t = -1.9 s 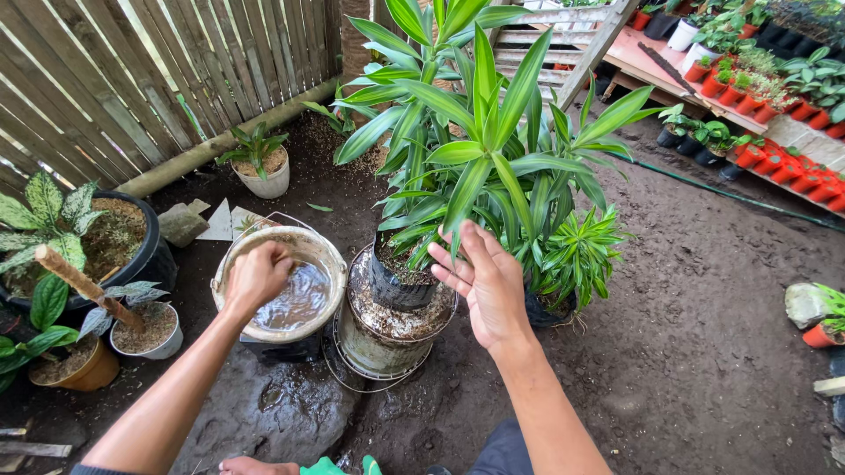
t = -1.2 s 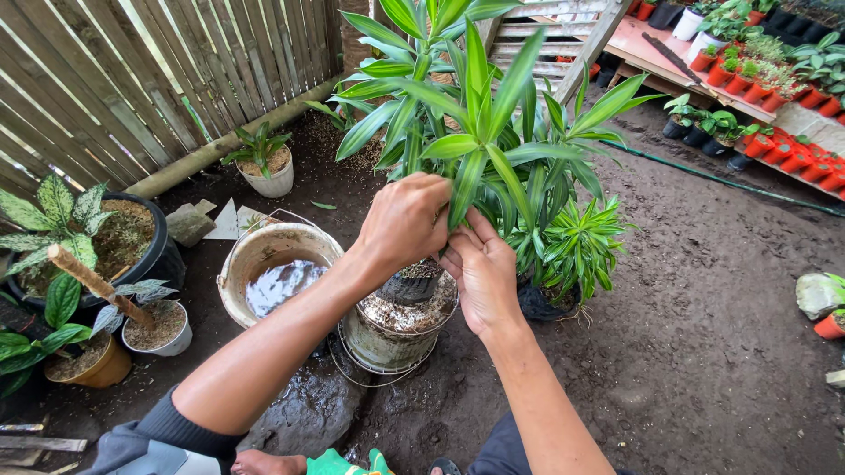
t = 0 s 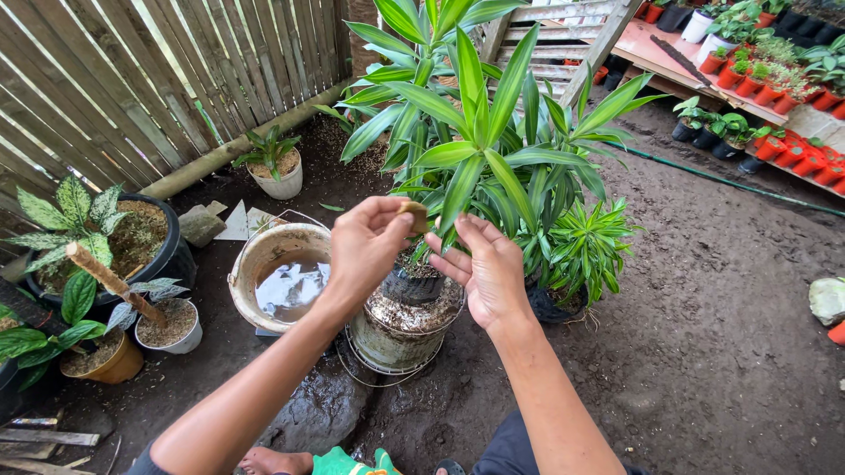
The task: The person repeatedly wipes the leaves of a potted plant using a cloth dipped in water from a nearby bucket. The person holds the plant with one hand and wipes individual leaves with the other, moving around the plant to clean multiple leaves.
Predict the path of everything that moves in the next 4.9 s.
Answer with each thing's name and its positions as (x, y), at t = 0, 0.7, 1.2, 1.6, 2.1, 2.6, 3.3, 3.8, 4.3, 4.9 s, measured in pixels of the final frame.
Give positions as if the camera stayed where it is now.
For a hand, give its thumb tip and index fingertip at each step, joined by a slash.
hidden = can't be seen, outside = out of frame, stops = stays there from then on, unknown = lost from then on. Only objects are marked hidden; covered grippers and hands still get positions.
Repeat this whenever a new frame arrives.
small brown sponge cloth: (415, 218) (438, 210) (432, 212) (434, 219) (416, 242) (438, 198) (433, 261) (342, 276) (293, 285) (422, 299)
left hand: (407, 216)/(410, 204) (458, 201)/(452, 204) (454, 219)/(450, 208) (453, 228)/(447, 215) (432, 243)/(425, 244) (442, 204)/(448, 188) (401, 280)/(424, 268) (307, 310)/(300, 308) (287, 281)/(289, 274) (421, 298)/(437, 277)
right hand: (463, 218)/(454, 218) (464, 235)/(445, 244) (474, 226)/(452, 240) (471, 213)/(450, 225) (453, 218)/(445, 212) (450, 227)/(447, 208) (467, 231)/(461, 212) (497, 267)/(494, 256) (498, 234)/(503, 229) (482, 228)/(481, 225)

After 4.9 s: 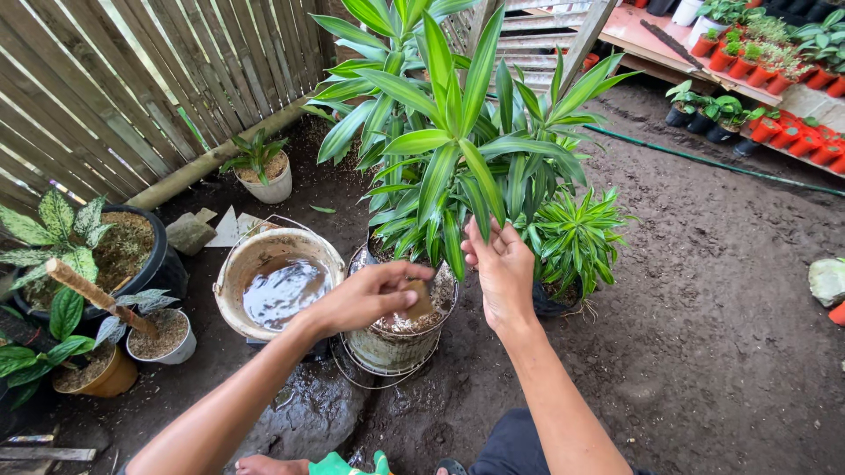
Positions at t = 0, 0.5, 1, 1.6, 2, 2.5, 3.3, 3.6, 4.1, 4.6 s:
small brown sponge cloth: (416, 298) (448, 223) (441, 214) (462, 230) (483, 268) (440, 209) (439, 218) (444, 213) (443, 223) (446, 241)
left hand: (414, 298)/(430, 276) (444, 222)/(446, 213) (445, 211)/(445, 198) (463, 253)/(473, 233) (471, 286)/(476, 273) (436, 207)/(431, 204) (455, 210)/(438, 207) (461, 219)/(454, 225) (460, 219)/(451, 225) (462, 237)/(451, 243)
right hand: (473, 224)/(473, 221) (461, 199)/(460, 208) (462, 220)/(455, 219) (501, 211)/(468, 211) (471, 220)/(455, 214) (478, 218)/(470, 226) (480, 226)/(465, 234) (475, 227)/(464, 235) (489, 236)/(476, 240) (487, 227)/(470, 238)

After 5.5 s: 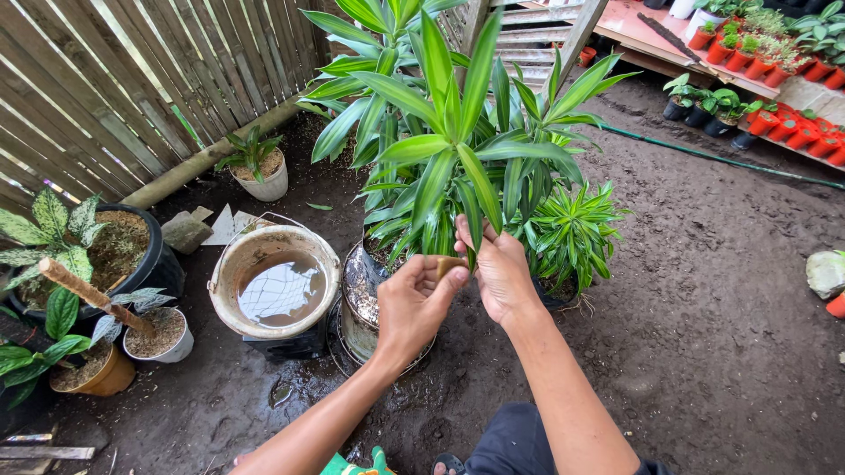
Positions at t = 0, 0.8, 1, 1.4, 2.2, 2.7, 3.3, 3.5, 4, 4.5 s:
small brown sponge cloth: (449, 267) (458, 246) (461, 239) (474, 268) (297, 306) (279, 283) (305, 279) (356, 274) (458, 172) (466, 196)
left hand: (460, 272)/(451, 262) (453, 232)/(459, 212) (458, 255)/(460, 239) (456, 293)/(468, 275) (296, 300)/(294, 298) (278, 285)/(282, 280) (298, 278)/(306, 273) (344, 276)/(361, 265) (453, 181)/(456, 163) (457, 215)/(468, 193)
right hand: (462, 221)/(458, 224) (471, 236)/(464, 233) (491, 232)/(463, 227) (475, 233)/(462, 227) (497, 278)/(491, 270) (452, 289)/(447, 289) (501, 210)/(480, 222) (482, 188)/(465, 199) (468, 205)/(461, 193) (495, 208)/(463, 197)

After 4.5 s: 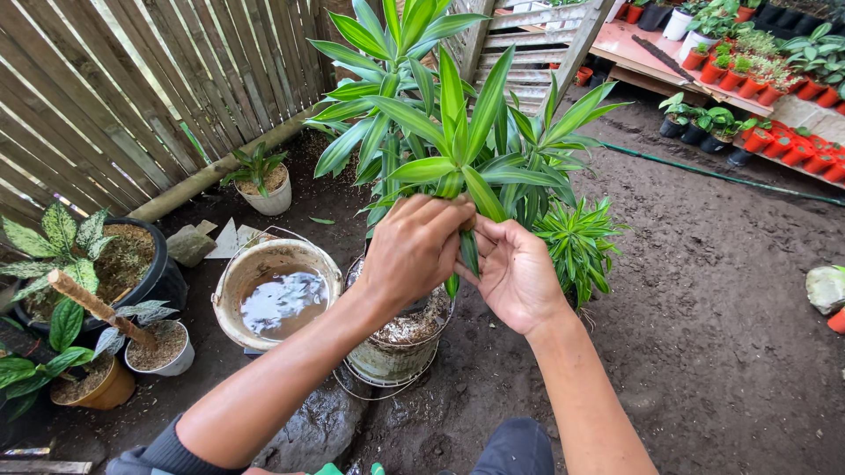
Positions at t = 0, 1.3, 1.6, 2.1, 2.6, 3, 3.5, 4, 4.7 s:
small brown sponge cloth: (466, 211) hidden (449, 199) (439, 208) (437, 219) (442, 235) (430, 264) (445, 260) (471, 252)
left hand: (457, 230)/(468, 208) (448, 199)/(445, 198) (464, 197)/(449, 192) (463, 212)/(444, 196) (459, 220)/(448, 210) (467, 237)/(452, 227) (450, 263)/(440, 258) (460, 217)/(471, 197) (459, 284)/(471, 260)
right hand: (495, 223)/(462, 212) (469, 223)/(467, 225) (476, 232)/(462, 234) (484, 225)/(471, 233) (484, 220)/(466, 229) (480, 216)/(467, 230) (464, 217)/(455, 218) (471, 234)/(460, 225) (481, 222)/(466, 220)

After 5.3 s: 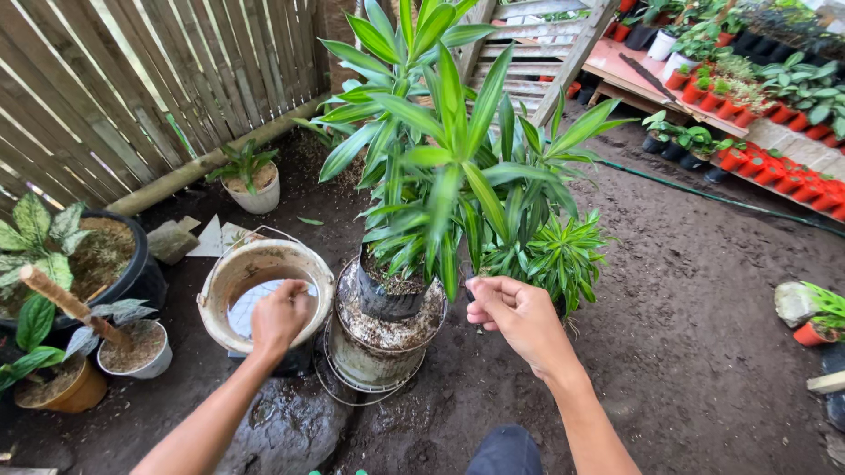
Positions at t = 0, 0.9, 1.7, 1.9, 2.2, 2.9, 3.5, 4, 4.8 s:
small brown sponge cloth: (300, 290) (277, 302) (376, 237) (435, 227) (434, 239) (396, 237) (387, 237) (380, 237) (397, 303)
left hand: (301, 291)/(304, 282) (277, 307)/(275, 298) (366, 248)/(370, 229) (427, 231)/(441, 216) (407, 259)/(426, 244) (398, 233)/(411, 228) (424, 229)/(419, 235) (398, 236)/(394, 240) (396, 311)/(398, 298)
right hand: (479, 287)/(470, 285) (409, 248)/(413, 240) (433, 242)/(435, 232) (433, 245)/(434, 235) (449, 245)/(435, 234) (423, 242)/(421, 245) (422, 260)/(410, 266) (418, 279)/(408, 290) (453, 271)/(447, 269)

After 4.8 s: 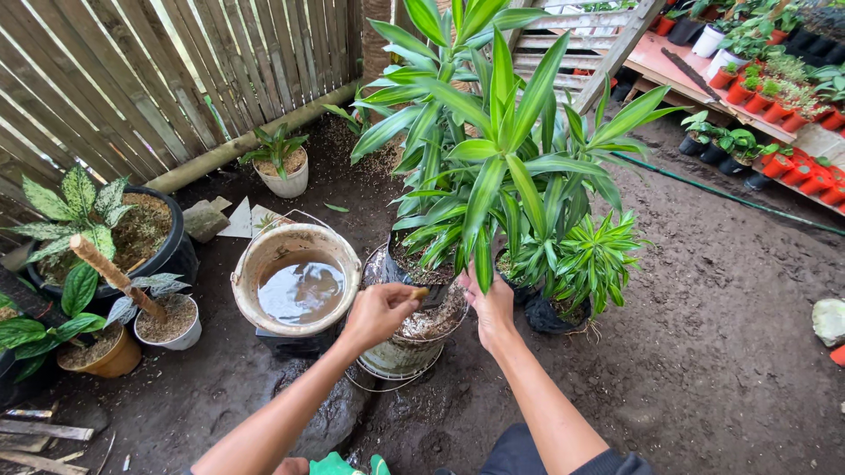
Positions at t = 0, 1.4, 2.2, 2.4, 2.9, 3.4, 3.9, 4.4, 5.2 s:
small brown sponge cloth: (417, 294) (433, 264) (437, 271) (436, 276) (382, 301) (387, 287) hidden hidden (309, 274)
tall striped-leaf plant in black pot: (462, 160) (462, 160) (462, 160) (462, 160) (462, 160) (457, 166) (476, 165) stops
left hand: (415, 302)/(418, 289) (434, 266)/(439, 258) (451, 271)/(446, 267) (450, 276)/(445, 273) (388, 300)/(387, 299) (386, 288)/(393, 284) (372, 235)/(374, 232) (307, 297)/(306, 300) (317, 276)/(313, 269)
right hand: (474, 265)/(469, 264) (459, 268)/(455, 270) (464, 282)/(462, 283) (469, 275)/(463, 274) (464, 279)/(463, 279) (453, 275)/(460, 286) (419, 284)/(416, 297) (436, 305)/(433, 313) (443, 270)/(450, 272)

